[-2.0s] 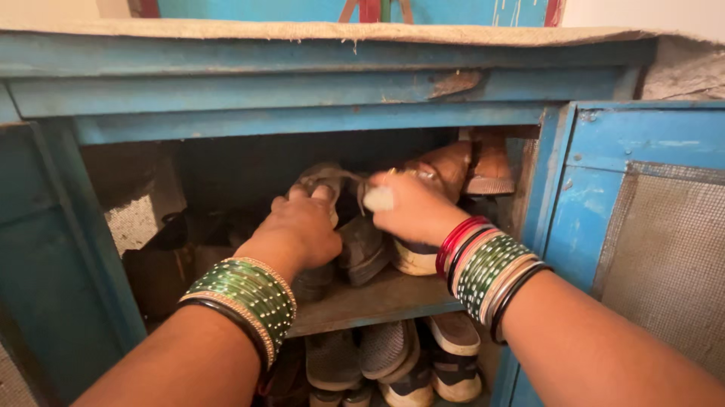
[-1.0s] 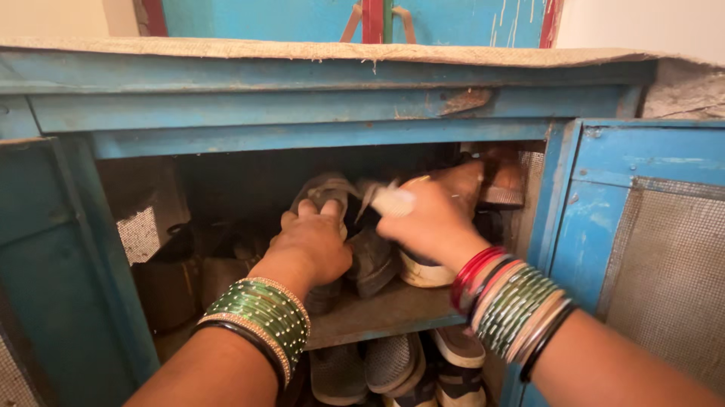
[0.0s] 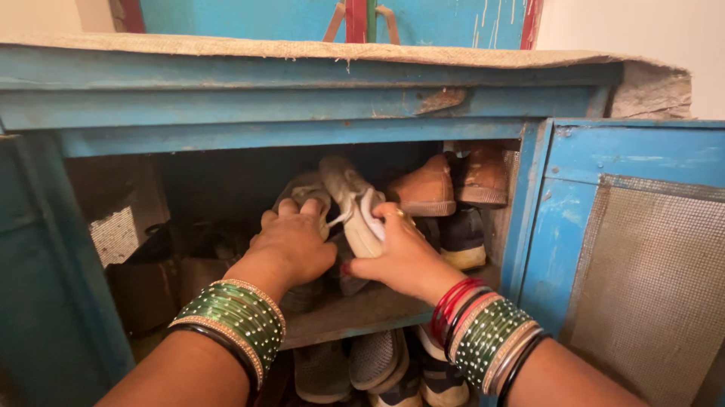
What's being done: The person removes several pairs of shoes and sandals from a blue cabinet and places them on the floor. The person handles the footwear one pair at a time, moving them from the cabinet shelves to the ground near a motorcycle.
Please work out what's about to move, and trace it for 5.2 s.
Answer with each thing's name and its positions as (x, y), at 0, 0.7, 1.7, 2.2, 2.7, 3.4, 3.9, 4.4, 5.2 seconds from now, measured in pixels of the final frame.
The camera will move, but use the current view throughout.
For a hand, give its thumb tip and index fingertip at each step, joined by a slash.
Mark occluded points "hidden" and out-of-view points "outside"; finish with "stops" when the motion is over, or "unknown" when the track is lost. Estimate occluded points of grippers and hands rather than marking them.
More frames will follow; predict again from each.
beige lace-up sneaker: (304, 199) (260, 188) hidden hidden hidden hidden hidden hidden hidden
left hand: (328, 249)/(316, 211) (292, 266)/(305, 204) unknown
right hand: (348, 265)/(377, 207) (353, 283)/(372, 239) unknown

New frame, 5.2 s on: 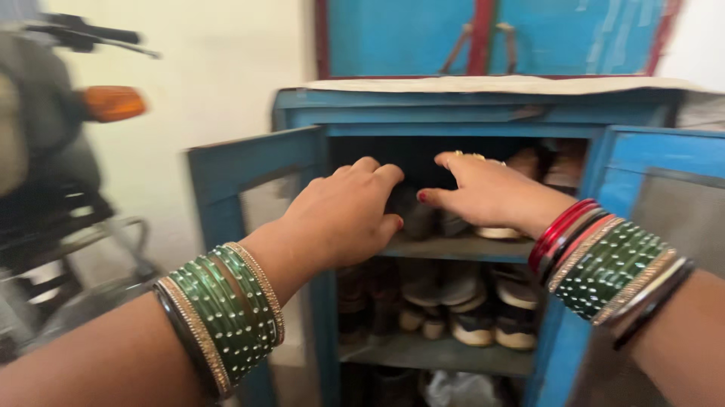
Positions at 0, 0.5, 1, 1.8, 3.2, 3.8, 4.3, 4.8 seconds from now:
tan brown lace-up shoe: (523, 163) (523, 163) (564, 172) (589, 186) (582, 197) (561, 184) (486, 181) (464, 171)
tan brown lace-up shoe: (564, 167) (564, 167) (584, 168) (612, 183) (616, 191) (577, 175) (510, 194) (497, 197)
left hand: (396, 225)/(393, 180) (488, 222)/(481, 197) (532, 193)/(534, 162) (557, 189)/(548, 177) (543, 217)/(544, 186) (511, 216)/(521, 182) (460, 211)/(453, 179) (474, 216)/(458, 198)
right hand: (420, 198)/(441, 154) (538, 209)/(539, 206) (540, 190)/(561, 166) (567, 196)/(571, 189) (576, 195)/(583, 180) (572, 190)/(573, 184) (507, 197)/(521, 191) (491, 231)/(508, 224)

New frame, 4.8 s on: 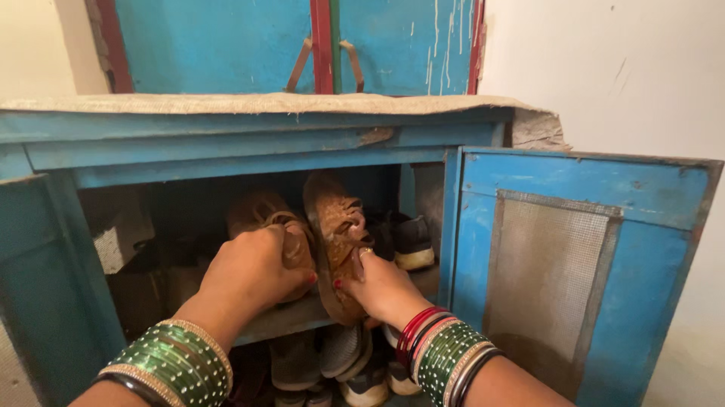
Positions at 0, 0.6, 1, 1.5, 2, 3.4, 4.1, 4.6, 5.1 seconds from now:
tan brown lace-up shoe: (270, 232) (262, 231) (226, 297) hidden hidden hidden hidden hidden hidden
tan brown lace-up shoe: (338, 243) (340, 263) (364, 277) hidden hidden hidden hidden hidden hidden
left hand: (310, 277)/(288, 252) (281, 299)/(279, 271) (248, 345)/(241, 242) unknown
right hand: (340, 283)/(358, 266) (344, 235)/(353, 229) (324, 215)/(345, 190) unknown

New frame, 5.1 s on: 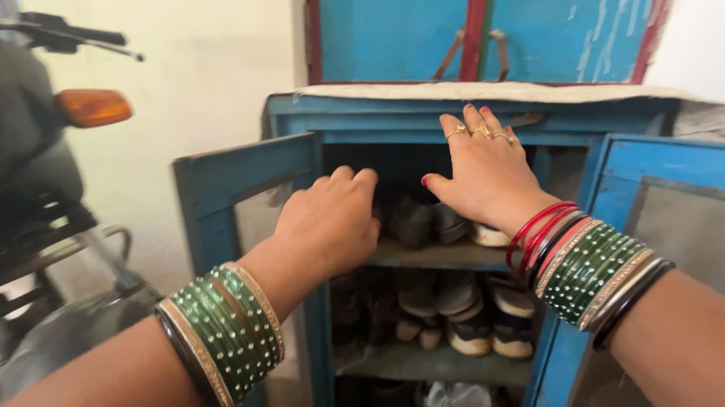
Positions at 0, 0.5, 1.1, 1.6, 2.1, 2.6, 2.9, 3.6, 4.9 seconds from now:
dark olive studded shoe: hidden hidden (349, 212) (356, 215) (354, 218) (355, 217) (355, 216) (358, 217) (366, 228)
dark olive studded shoe: (362, 238) (362, 238) (373, 226) (387, 214) (387, 218) (381, 226) (381, 225) (384, 227) (396, 218)
left hand: (368, 222)/(360, 198) (362, 225)/(362, 212) (363, 257)/(357, 246) (360, 241)/(357, 229) (354, 239)/(351, 235) (357, 241)/(355, 235) (357, 245)/(354, 237) (356, 244)/(354, 236) (388, 257)/(374, 211)
right hand: (431, 181)/(451, 113) (434, 235)/(445, 206) (372, 260)/(376, 215) (373, 248)/(374, 227) (378, 239)/(378, 232) (373, 240)/(393, 212) (372, 245)/(386, 228) (376, 245)/(394, 220) (409, 202)/(407, 205)

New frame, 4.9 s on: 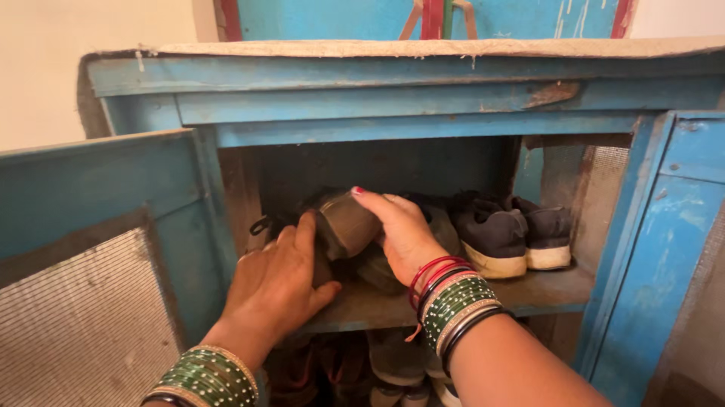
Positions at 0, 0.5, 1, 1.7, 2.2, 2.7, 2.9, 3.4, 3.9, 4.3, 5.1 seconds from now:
dark olive studded shoe: (343, 223) (347, 224) (368, 225) (430, 243) hidden hidden hidden hidden hidden hidden hidden
left hand: (334, 290)/(305, 211) (330, 291)/(298, 247) (326, 252)/(265, 214) outside/(200, 220) unknown
right hand: (363, 192)/(358, 198) (352, 204)/(347, 202) (383, 211)/(375, 203) (451, 287)/(428, 226) unknown

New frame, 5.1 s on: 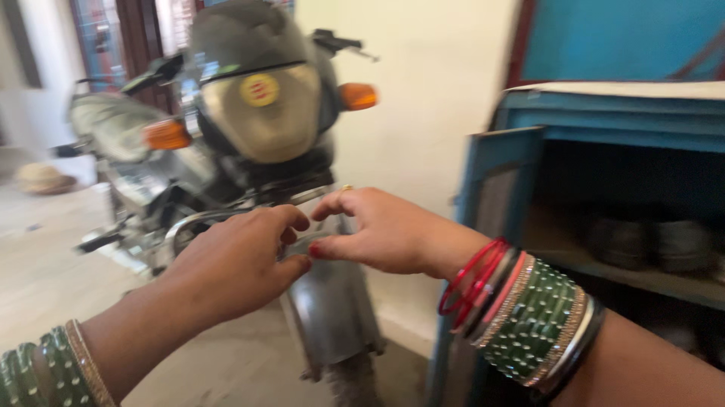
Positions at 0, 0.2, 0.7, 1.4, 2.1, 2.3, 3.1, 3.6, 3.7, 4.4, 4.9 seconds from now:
dark grey shoe: (617, 237) (617, 237) (639, 248) (668, 262) (657, 241) (655, 241) (648, 239) (626, 238) (625, 237) (621, 239) (622, 244)
dark grey shoe: (682, 243) (682, 243) (682, 243) (717, 245) (712, 246) (712, 249) outside outside outside (702, 266) (703, 268)
left hand: (314, 262)/(304, 225) (428, 244)/(418, 209) (626, 249)/(630, 225) (692, 247)/(676, 219) (685, 284)/(664, 248) (686, 285)/(664, 250) (677, 286)/(660, 256) (660, 288)/(643, 255) (661, 288)/(643, 252) (658, 296)/(640, 250) (647, 301)/(640, 258)
right hand: (322, 253)/(324, 225) (444, 207)/(441, 194) (651, 232)/(663, 204) (706, 269)/(720, 228) (712, 277)/(719, 258) (710, 276)/(716, 258) (715, 286)/outside (724, 288)/outside (724, 288)/outside (685, 294)/(723, 280) (684, 301)/(715, 289)

